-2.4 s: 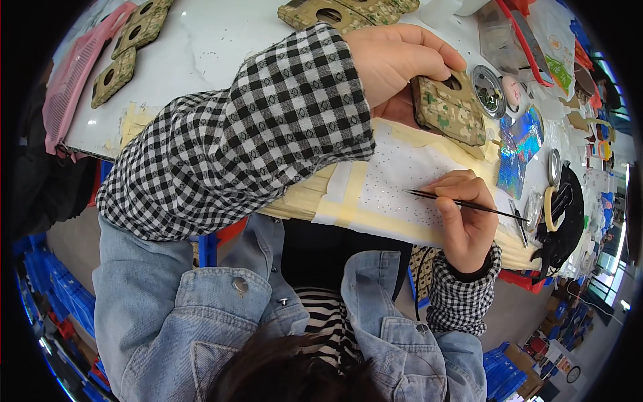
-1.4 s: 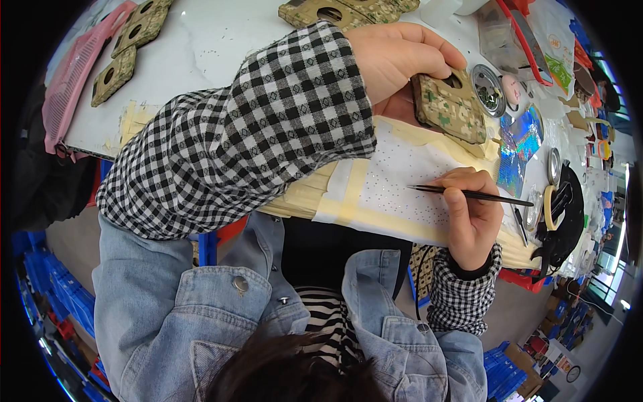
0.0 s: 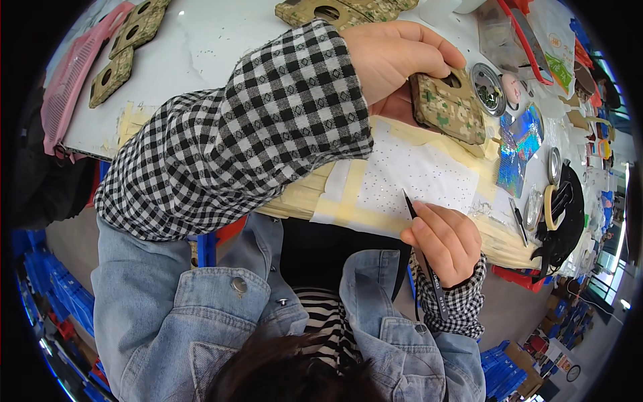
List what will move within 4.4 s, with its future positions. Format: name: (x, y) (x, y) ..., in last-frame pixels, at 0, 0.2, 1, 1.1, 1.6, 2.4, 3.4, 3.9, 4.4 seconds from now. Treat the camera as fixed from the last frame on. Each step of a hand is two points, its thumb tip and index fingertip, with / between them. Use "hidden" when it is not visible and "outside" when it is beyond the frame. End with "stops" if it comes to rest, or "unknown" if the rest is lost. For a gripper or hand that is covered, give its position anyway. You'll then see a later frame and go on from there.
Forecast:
black tweezers: (426, 255) (426, 255) (536, 235) (536, 234) (531, 219) (540, 178) (534, 167) (552, 189) (552, 192)
camouflage toy tank hull: (447, 104) (446, 103) (434, 182) (435, 183) (429, 171) (429, 160) (426, 161) (429, 140) (429, 139)
left hand: (446, 69)/(459, 69) (444, 68)/(457, 68) (466, 148)/(457, 171) (464, 151)/(458, 172) (450, 147)/(446, 158) (454, 145)/(449, 150) (450, 149)/(443, 152) (440, 112)/(448, 125) (435, 118)/(447, 120)
right hand: (401, 228)/(419, 220) (401, 230)/(420, 220) (487, 227)/(520, 205) (483, 225)/(515, 200) (480, 212)/(511, 186) (521, 160)/(517, 156) (517, 151)/(509, 150) (540, 177)/(530, 164) (522, 182)/(519, 168)

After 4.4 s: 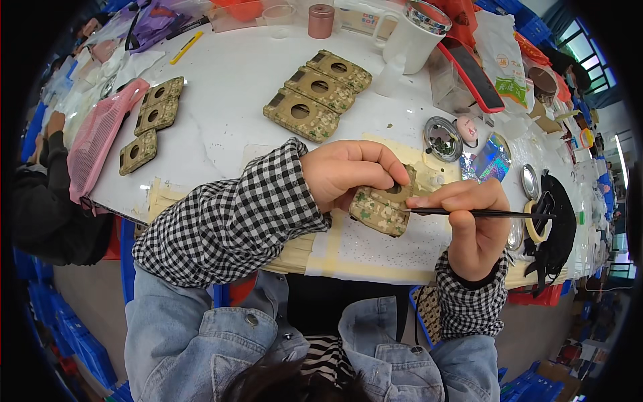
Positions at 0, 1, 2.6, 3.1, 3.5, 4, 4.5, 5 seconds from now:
left hand: (386, 183)/(398, 181) (385, 184)/(398, 182) (386, 200)/(396, 182) (385, 194)/(396, 181) stops

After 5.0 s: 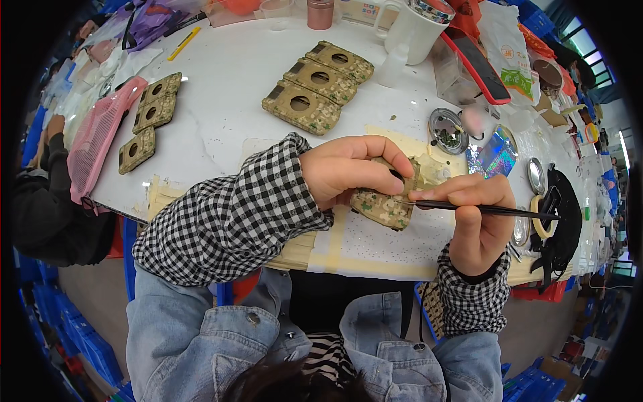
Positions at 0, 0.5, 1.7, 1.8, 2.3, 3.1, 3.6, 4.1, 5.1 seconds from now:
black tweezers: (485, 209) (484, 212) (481, 212) (481, 210) (518, 184) (517, 196) (512, 194) (506, 193) (505, 205)
camouflage toy tank hull: (386, 195) hidden (384, 198) (384, 198) (384, 186) (389, 149) (389, 146) (245, 137) (292, 149)
camouflage toy tank hull: (301, 107) (301, 107) (301, 107) (301, 107) (301, 107) (301, 107) (301, 107) (301, 107) (317, 111)
right hand: (457, 212)/(456, 196) (453, 215)/(453, 198) (450, 216)/(452, 198) (456, 213)/(455, 196) (528, 188)/(509, 167) (525, 181)/(506, 168) (517, 190)/(497, 173) (508, 169)/(489, 164) (505, 165)/(486, 157)

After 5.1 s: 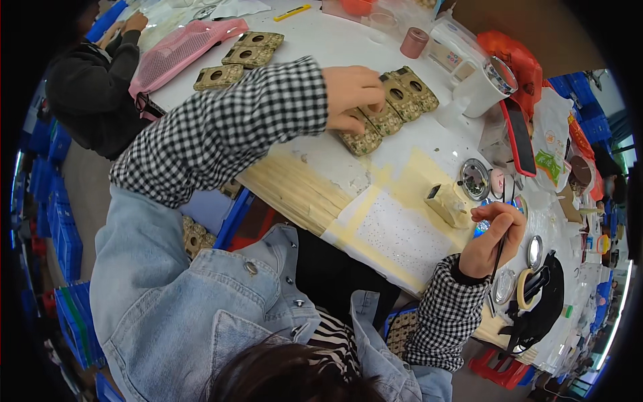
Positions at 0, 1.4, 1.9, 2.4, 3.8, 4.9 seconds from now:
black tweezers: (499, 246) (509, 252) (510, 256) (509, 239) (510, 240) (540, 355)
camouflage toy tank hull: (358, 134) (209, 218) (231, 208) (223, 217) stops
camouflage toy tank hull: (383, 118) (203, 202) (220, 196) hidden (215, 206) (215, 206)
camouflage toy tank hull: (399, 98) (192, 193) (207, 188) hidden (202, 197) (202, 197)
bunch of three camouflage tank hulls: hidden (223, 175) (223, 175) (224, 176) (318, 56) (323, 58)
bunch of three camouflage tank hulls: hidden (183, 155) (183, 155) (183, 155) hidden (197, 149)
left hand: (351, 128)/(370, 108) (202, 216)/(192, 213) (196, 199)/(210, 205) (228, 180)/(212, 166) (316, 89)/(318, 71) (205, 158)/(189, 144)
right hand: (510, 214)/(497, 205) (526, 219)/(509, 207) (525, 220)/(509, 209) (521, 215)/(505, 204) (523, 218)/(506, 208) (553, 356)/(554, 331)

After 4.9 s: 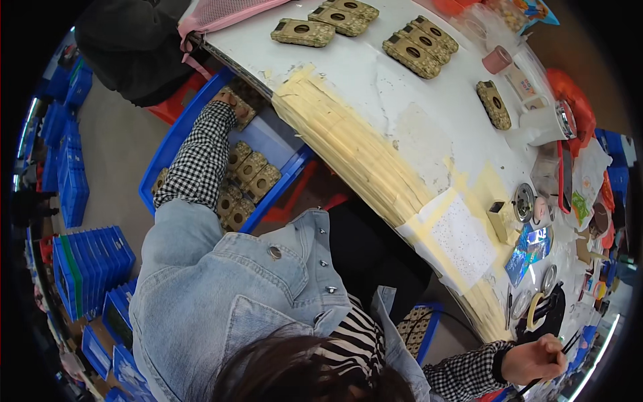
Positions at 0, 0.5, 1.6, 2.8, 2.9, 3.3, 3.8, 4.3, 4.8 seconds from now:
black tweezers: (548, 367) (536, 369) (512, 376) (501, 332) (500, 342) (502, 338) stops
camouflage toy tank hull: (493, 105) (493, 105) (493, 105) (492, 99) (471, 95) (202, 134) (203, 133) (185, 152) (189, 153)
bunch of three camouflage tank hulls: (239, 104) (221, 110) (349, 85) (363, 71) stops
left hand: (245, 114)/(228, 97) (222, 116)/(209, 112) (332, 86)/(337, 65) (476, 110)/(500, 93) (428, 99)/(472, 71) (205, 143)/(193, 132) (206, 145)/(193, 129) (187, 159)/(176, 148) (178, 131)/(172, 131)
right hand: (557, 369)/(561, 348) (544, 371)/(544, 352) (529, 367)/(525, 354) (519, 326)/(509, 318) (518, 326)/(509, 317) (522, 323)/(514, 314) stops

